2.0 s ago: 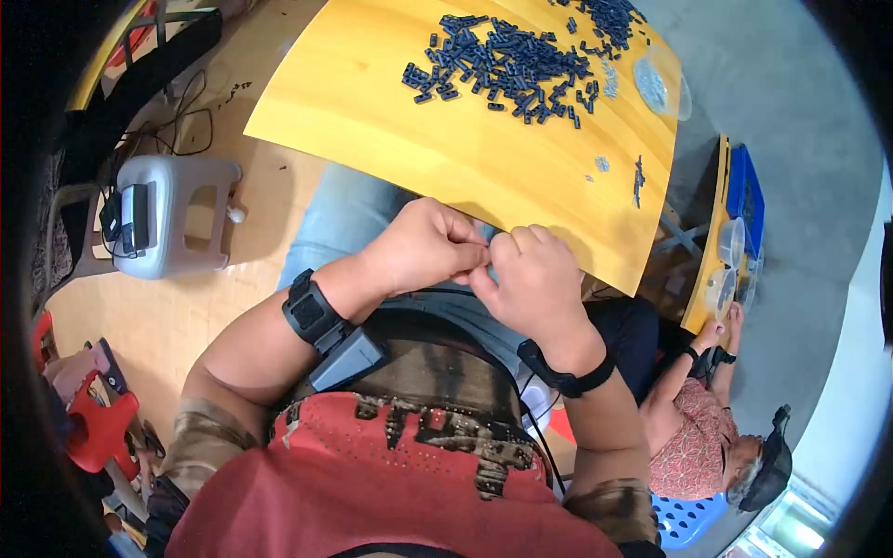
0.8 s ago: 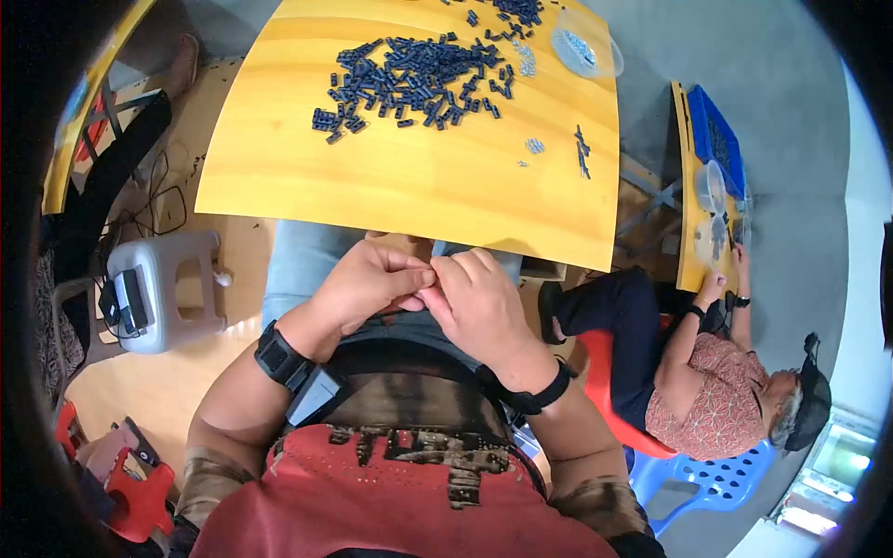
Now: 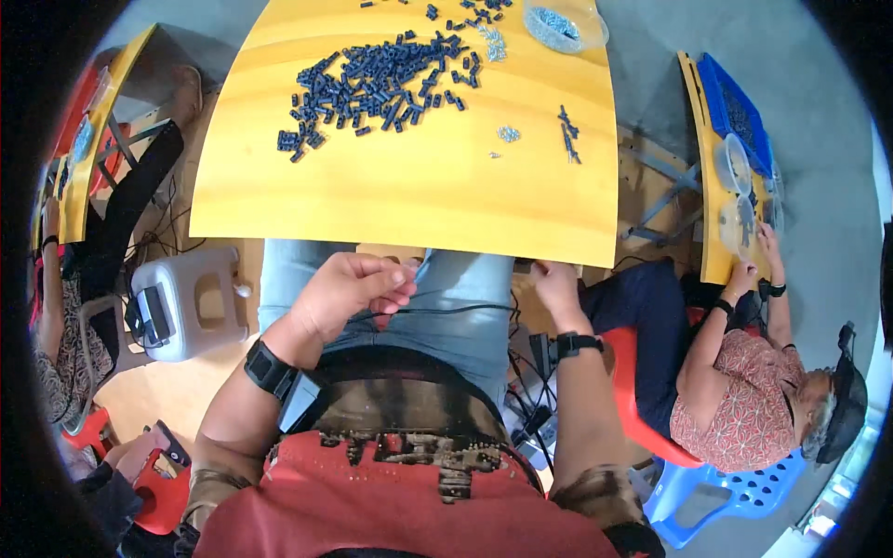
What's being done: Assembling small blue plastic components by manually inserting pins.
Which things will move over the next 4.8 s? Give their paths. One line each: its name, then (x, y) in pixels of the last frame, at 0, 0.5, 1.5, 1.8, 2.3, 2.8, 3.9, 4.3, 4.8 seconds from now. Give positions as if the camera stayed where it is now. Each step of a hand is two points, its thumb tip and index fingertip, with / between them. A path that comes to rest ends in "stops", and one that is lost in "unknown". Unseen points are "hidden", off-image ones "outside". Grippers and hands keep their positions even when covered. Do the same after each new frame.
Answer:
small dark blue plastic component: hidden hidden (430, 123) (386, 188) (387, 221) (392, 238) (382, 240) stops
left hand: (399, 277)/(410, 286) (392, 245)/(408, 252) (330, 205)/(347, 205) (363, 200)/(377, 197) (367, 224)/(381, 218) (374, 248)/(383, 233) (373, 253)/(386, 221) (361, 238)/(384, 237) (368, 245)/(385, 245)
right hand: (533, 265)/(536, 258) (513, 292)/(515, 288) (432, 130)/(444, 130) (396, 195)/(403, 187) (402, 232)/(395, 215) (403, 248)/(402, 234) (389, 264)/(382, 238) stops

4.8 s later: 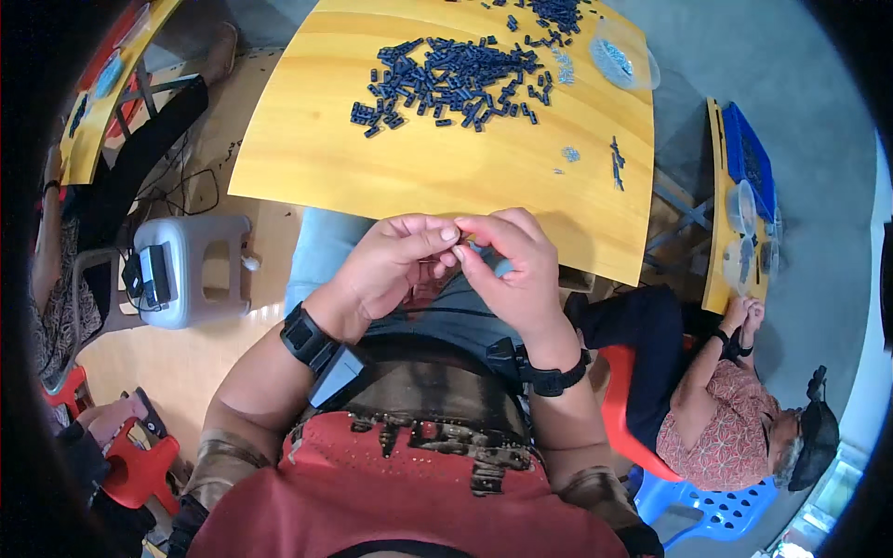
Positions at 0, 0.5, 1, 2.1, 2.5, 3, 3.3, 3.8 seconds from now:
small dark blue plastic component: (462, 237) (457, 215) (448, 197) (448, 197) (451, 198) (456, 204) (458, 213) (473, 245)
tiny silver metal pin: (558, 172) (558, 172) (558, 172) (558, 172) (542, 140) (522, 179) (504, 187) (482, 241)
left hand: (450, 234)/(462, 237) (442, 217)/(452, 219) (432, 197)/(444, 202) (435, 198)/(445, 201) (436, 200)/(446, 203) (442, 210)/(450, 211) (447, 220)/(454, 221) (461, 251)/(468, 256)
right hand: (461, 255)/(463, 227) (564, 196)/(567, 191) (561, 175)/(563, 171) (552, 155)/(553, 151) (545, 152)/(546, 150) (519, 189)/(525, 185) (504, 196)/(507, 190) (490, 251)/(489, 237)

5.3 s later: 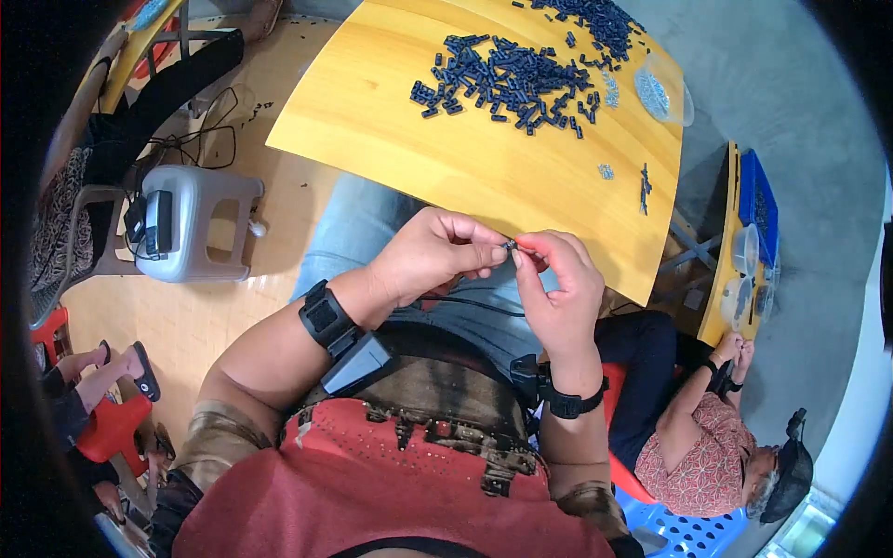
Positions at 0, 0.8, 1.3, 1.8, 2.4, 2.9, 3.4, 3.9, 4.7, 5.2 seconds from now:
small dark blue plastic component: (509, 246) (501, 244) (503, 247) (499, 235) (472, 160) (499, 169) (498, 173) (498, 176) (511, 226) (515, 249)
thin dark blue plastic pin: hidden hidden hidden hidden hidden hidden hidden (580, 151) (545, 217) (524, 244)
left hand: (495, 254)/(498, 254) (495, 238)/(499, 252) (494, 242)/(497, 251) (490, 235)/(493, 243) (462, 166)/(468, 167) (487, 169)/(495, 172) (485, 175)/(491, 176) (487, 176)/(492, 179) (503, 230)/(504, 226) (503, 253)/(506, 255)
right hand: (519, 260)/(523, 246) (498, 262)/(514, 240) (497, 265)/(510, 243) (502, 255)/(514, 237) (550, 204)/(555, 197) (594, 133)/(595, 133) (582, 128)/(581, 125) (577, 163)/(585, 161) (542, 226)/(545, 212) (530, 251)/(534, 233)

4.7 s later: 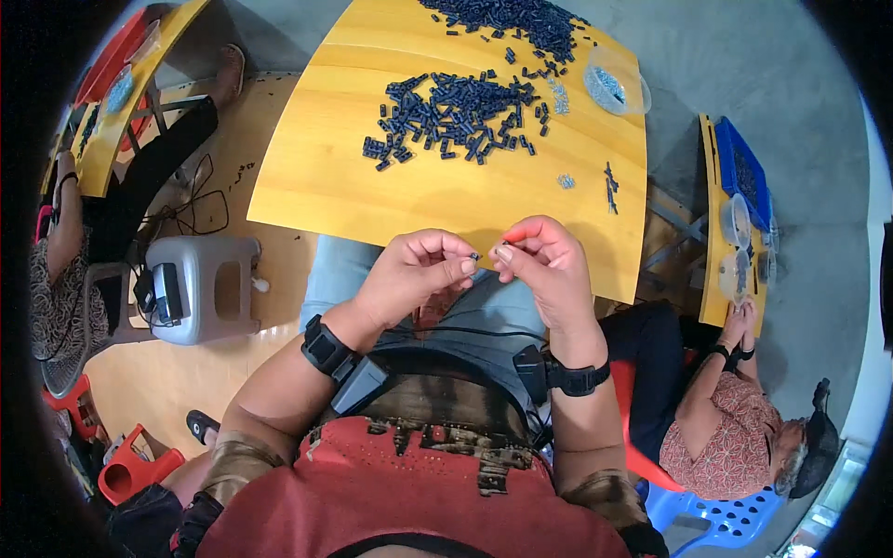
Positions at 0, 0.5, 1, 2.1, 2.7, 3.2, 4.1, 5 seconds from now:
small dark blue plastic component: (473, 257) (479, 279) (482, 286) (478, 294) (475, 278) (473, 271) (470, 279) hidden
thin dark blue plastic pin: (502, 243) (485, 273) (488, 280) (481, 288) hidden hidden hidden hidden
left hand: (465, 263)/(467, 258) (468, 284)/(473, 285) (468, 288)/(478, 289) (466, 299)/(474, 295) (464, 284)/(469, 285) (465, 274)/(467, 278) (461, 283)/(466, 290) (466, 296)/(468, 304)
right hand: (501, 252)/(502, 238) (491, 279)/(493, 261) (492, 287)/(494, 273) (488, 298)/(488, 285) (481, 293)/(475, 268) (466, 291)/(465, 252) (460, 297)/(457, 264) (467, 311)/(484, 298)

